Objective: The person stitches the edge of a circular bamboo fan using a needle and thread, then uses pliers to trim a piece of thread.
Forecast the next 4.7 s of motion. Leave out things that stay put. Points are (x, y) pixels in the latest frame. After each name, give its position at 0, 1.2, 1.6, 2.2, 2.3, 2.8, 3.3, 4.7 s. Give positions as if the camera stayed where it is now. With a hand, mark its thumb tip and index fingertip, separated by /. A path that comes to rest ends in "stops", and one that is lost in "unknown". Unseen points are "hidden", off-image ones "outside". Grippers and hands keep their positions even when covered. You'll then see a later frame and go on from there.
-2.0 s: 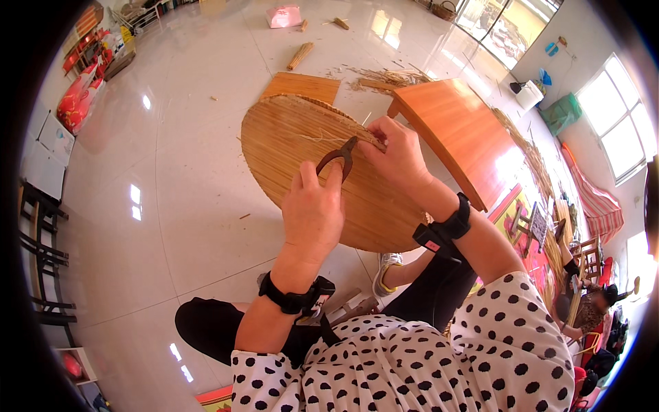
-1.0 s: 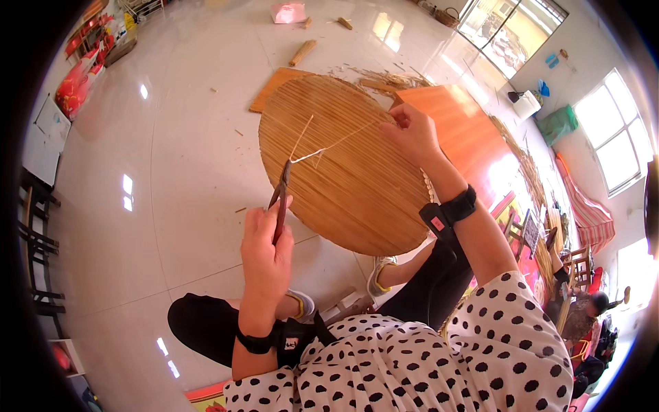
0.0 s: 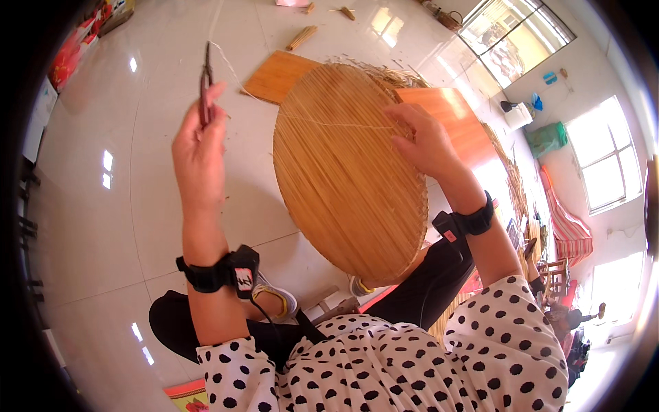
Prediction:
round bamboo fan: (350, 173) (342, 159) (344, 153) (345, 155) (340, 156) (337, 158) (333, 157) (329, 161)
dark metal pliers: (206, 82) (286, 197) (255, 242) stops
needle with pale thread: (273, 111) (360, 155) (357, 128) (350, 141) (371, 141) (379, 154) (372, 147) (367, 145)
left hand: (224, 117)/(225, 89) (290, 210)/(291, 197) (263, 246)/(255, 245) (312, 145)/(304, 135) (354, 140)/(346, 128) (369, 145)/(369, 140) (355, 133)/(355, 129) (359, 149)/(355, 142)
right hand: (402, 137)/(391, 115) (395, 132)/(390, 131) (405, 137)/(398, 137) (402, 132)/(395, 132) (398, 132)/(392, 131) (392, 138)/(388, 138) (388, 133)/(386, 131) (379, 137)/(381, 101)

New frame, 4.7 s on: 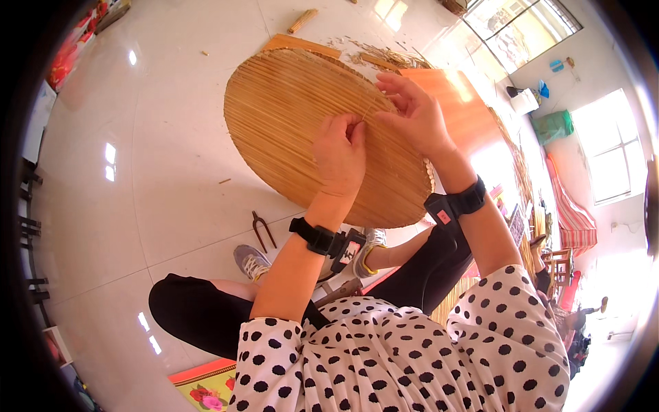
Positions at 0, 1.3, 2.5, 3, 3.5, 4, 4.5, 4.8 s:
round bamboo fan: (327, 138) (319, 143) (320, 141) (322, 141) (318, 149) (292, 168) (306, 215) (301, 206)
needle with pale thread: (367, 122) (350, 101) (348, 119) (350, 119) (344, 130) (303, 207) (272, 304) (261, 308)
left hand: (359, 126)/(354, 118) (344, 96)/(342, 92) (347, 141)/(346, 127) (344, 142)/(347, 132) (336, 149)/(337, 143) (285, 233)/(290, 220) (257, 299)/(259, 285) (249, 300)/(251, 289)
right hand: (379, 113)/(380, 77) (363, 112)/(368, 90) (366, 114)/(370, 95) (366, 114)/(370, 95) (360, 129)/(364, 108) (336, 223)/(326, 183) (325, 291)/(309, 241) (323, 290)/(305, 234)

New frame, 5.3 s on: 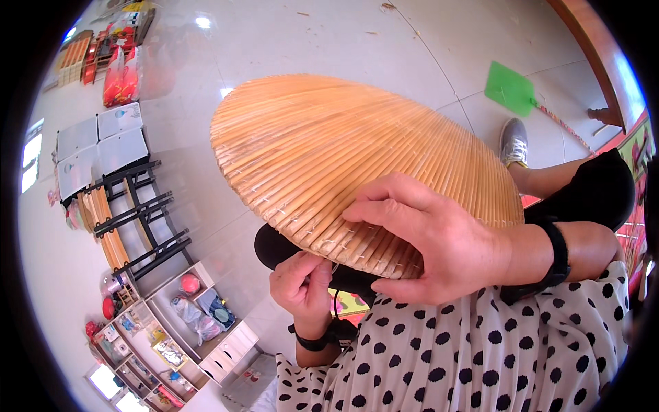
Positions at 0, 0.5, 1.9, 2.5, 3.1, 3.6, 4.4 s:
round bamboo fan: (362, 168) (364, 165) (356, 154) (360, 150) (359, 149) (317, 131) (462, 111)
needle with pale thread: (335, 268) (332, 268) (338, 257) (345, 254) (342, 246) (385, 152) outside
left hand: (322, 255)/(323, 252) (321, 257)/(319, 254) (325, 240)/(328, 234) (322, 237)/(318, 232) (317, 213)/(306, 213) (246, 166)/(205, 129) (500, 171)/(484, 91)
right hand: (383, 278)/(354, 213) (384, 278)/(345, 205) (388, 273)/(353, 207) (383, 260)/(347, 193) (384, 255)/(347, 191) (411, 197)/(370, 143) (488, 2)/(495, 21)

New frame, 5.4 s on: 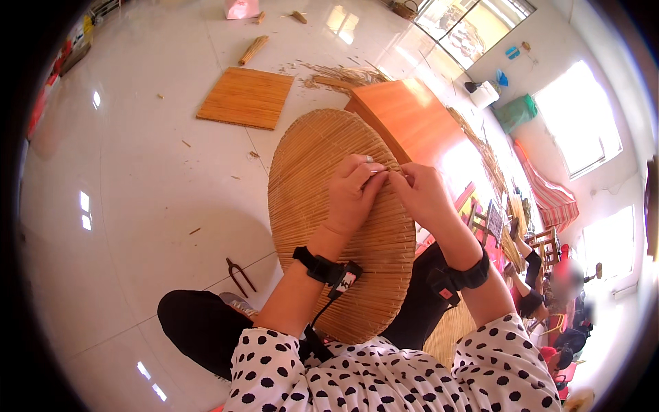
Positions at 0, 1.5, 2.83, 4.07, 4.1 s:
round bamboo fan: (342, 225) (342, 238) (344, 229) stops
needle with pale thread: (385, 171) (371, 194) (391, 199) (378, 204) (378, 204)
left hand: (380, 172)/(380, 166) (352, 198)/(349, 190) (384, 196)/(385, 203) (363, 191)/(364, 185) (363, 192)/(365, 185)
right hand: (392, 175)/(401, 186) (388, 182)/(389, 178) (398, 197)/(397, 170) (402, 201)/(403, 196) (403, 201)/(403, 196)

